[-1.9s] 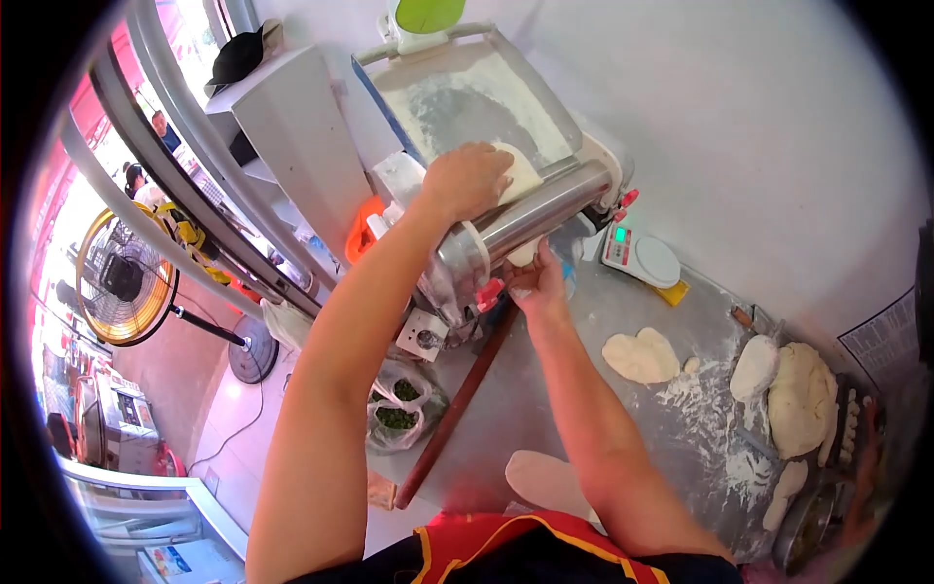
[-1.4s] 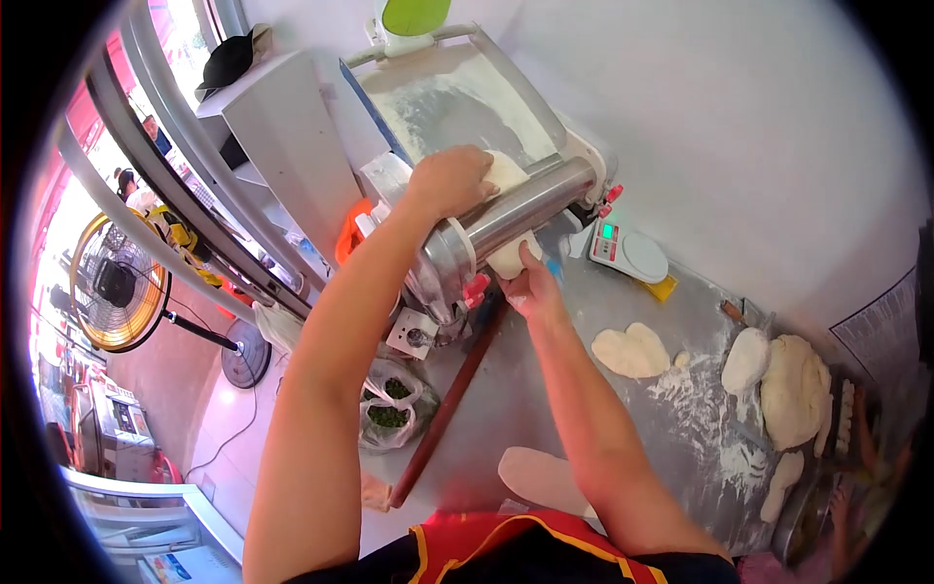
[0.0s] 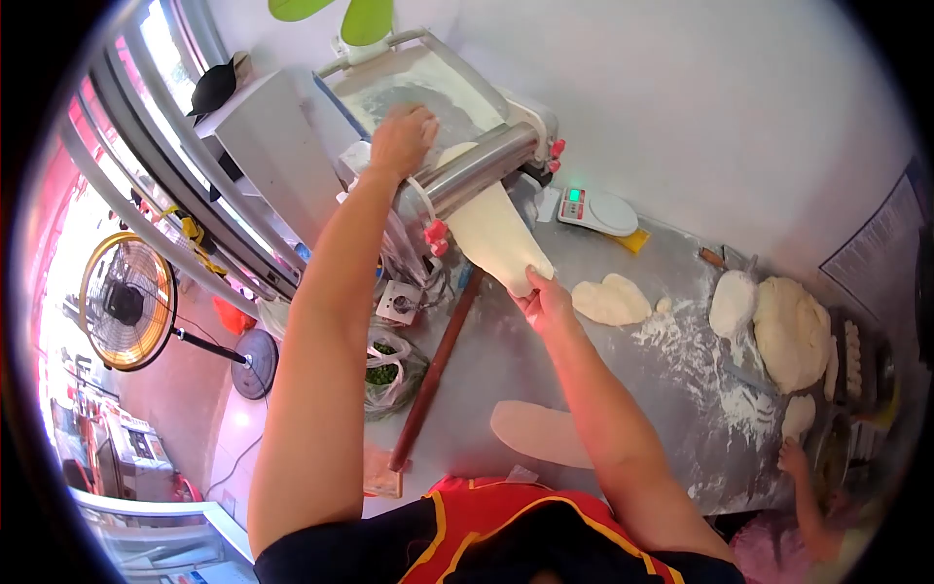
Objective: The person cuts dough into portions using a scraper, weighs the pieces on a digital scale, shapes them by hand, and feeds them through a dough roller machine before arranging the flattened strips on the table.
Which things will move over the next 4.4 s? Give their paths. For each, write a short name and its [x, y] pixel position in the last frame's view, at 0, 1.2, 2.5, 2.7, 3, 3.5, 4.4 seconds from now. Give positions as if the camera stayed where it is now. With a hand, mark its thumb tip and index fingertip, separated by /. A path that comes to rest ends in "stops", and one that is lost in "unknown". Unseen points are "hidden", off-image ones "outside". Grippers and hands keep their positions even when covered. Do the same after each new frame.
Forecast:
flattened dough piece: [492, 231] [511, 283] [574, 394] stops
flattened dough piece: [597, 302] [597, 302] [592, 301] [592, 311] [572, 335] [586, 282] [577, 274]
flattened dough piece: [628, 296] [628, 296] [628, 296] [628, 296] [628, 296] [626, 300] [606, 327]
left hand: [436, 125]/[430, 114] [494, 235]/[508, 219] [552, 366]/[546, 358] [577, 342]/[578, 345] [568, 320]/[578, 322] [593, 296]/[587, 281] [589, 287]/[590, 266]
right hand: [531, 268]/[529, 261] [568, 326]/[564, 319] [604, 316]/[619, 302] [601, 317]/[609, 308] [603, 332]/[602, 329] [632, 305]/[642, 290] [607, 339]/[613, 317]

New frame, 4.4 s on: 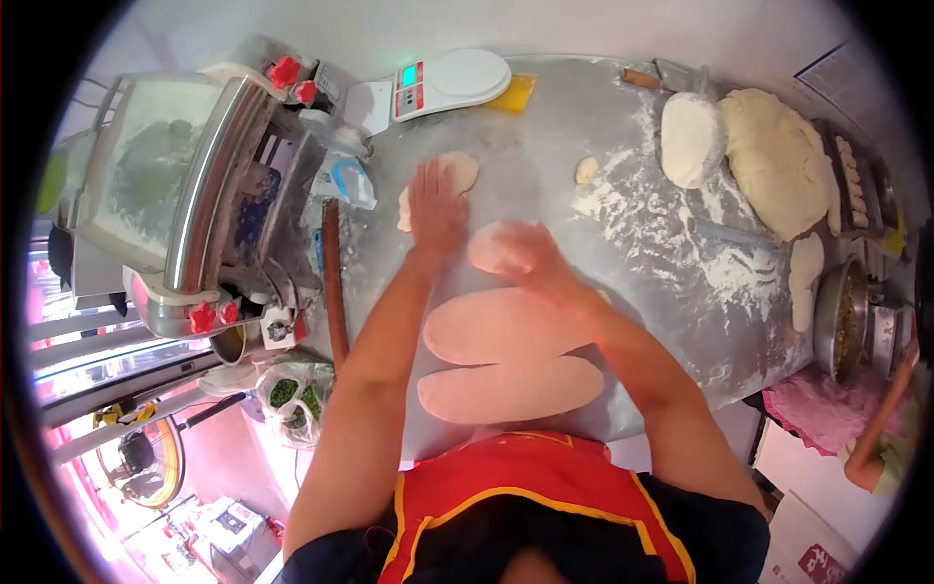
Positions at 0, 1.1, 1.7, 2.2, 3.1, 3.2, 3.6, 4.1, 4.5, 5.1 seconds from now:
flattened dough piece: [502, 248] [487, 269] [420, 264] [137, 184] [155, 191] [156, 191] [180, 170] [185, 178] [229, 213] [249, 218]
left hand: [461, 198]/[451, 170] [448, 280]/[437, 269] [380, 260]/[363, 243] [145, 196]/[142, 177] [163, 210]/[157, 175] [164, 212]/[158, 174] [163, 217]/[161, 178] [160, 218]/[159, 181] [161, 216]/[162, 186] [157, 209]/[167, 188]
right hand: [508, 267]/[506, 233] [539, 271]/[537, 253] [445, 256]/[456, 240] [325, 327]/[333, 265] [266, 159]/[269, 162] [264, 153]/[258, 163] [263, 155]/[251, 159] [260, 165]/[247, 169] [267, 196]/[261, 182] [303, 206]/[300, 196]

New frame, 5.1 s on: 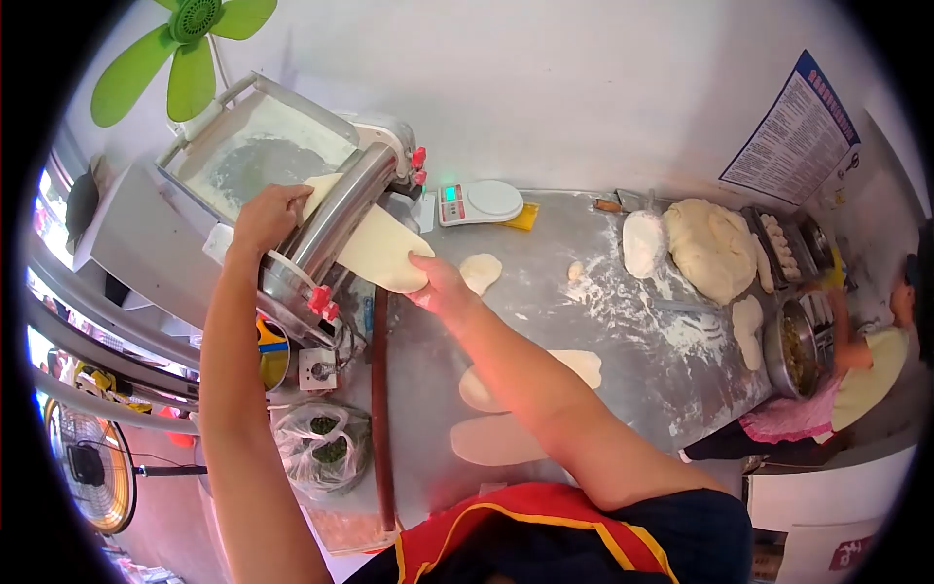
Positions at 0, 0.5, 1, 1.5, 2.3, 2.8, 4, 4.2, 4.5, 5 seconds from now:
flattened dough piece: [477, 273] [477, 273] [477, 273] [477, 273] [477, 273] [474, 276] [293, 185] stops
flattened dough piece: [374, 244] [387, 251] [412, 262] [426, 270] [514, 323] stops
left hand: [297, 200]/[305, 191] [292, 196]/[303, 182] [332, 220]/[343, 210] [408, 267]/[405, 248] [448, 321]/[452, 316] [465, 288]/[459, 290] [290, 208]/[300, 189] [286, 194]/[289, 177] [294, 197]/[295, 183] [290, 199]/[295, 182]
right hand: [408, 253]/[398, 249] [432, 265]/[422, 259] [458, 262]/[444, 257] [485, 271]/[478, 260] [570, 305]/[570, 297] [484, 272]/[488, 269] [480, 343]/[483, 311] [442, 335]/[446, 304] [398, 297]/[404, 276] [371, 226]/[356, 238]

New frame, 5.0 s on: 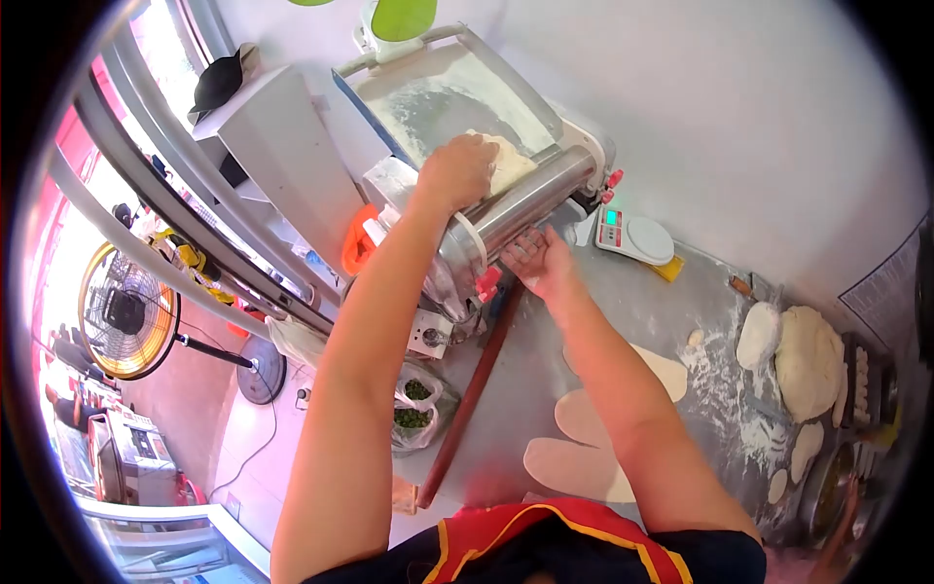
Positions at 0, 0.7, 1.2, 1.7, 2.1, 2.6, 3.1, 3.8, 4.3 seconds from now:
flattened dough piece: [499, 162] [512, 180] [532, 238] [534, 256] [543, 269] [571, 298] [608, 313] [676, 316] [679, 304]
left hand: [486, 166]/[494, 152] [486, 168]/[487, 159] [491, 167]/[494, 164] [492, 165]/[500, 157] [490, 165]/[496, 159] [508, 145]/[507, 132] [555, 282]/[559, 260] [581, 276]/[603, 273] [590, 287]/[589, 286]
right hand: [547, 224]/[523, 228] [555, 223]/[534, 214] [558, 251]/[553, 242] [573, 272]/[568, 262] [585, 288]/[577, 278] [613, 301]/[604, 288] [629, 321]/[622, 304] [673, 333]/[670, 325] [686, 333]/[686, 323]

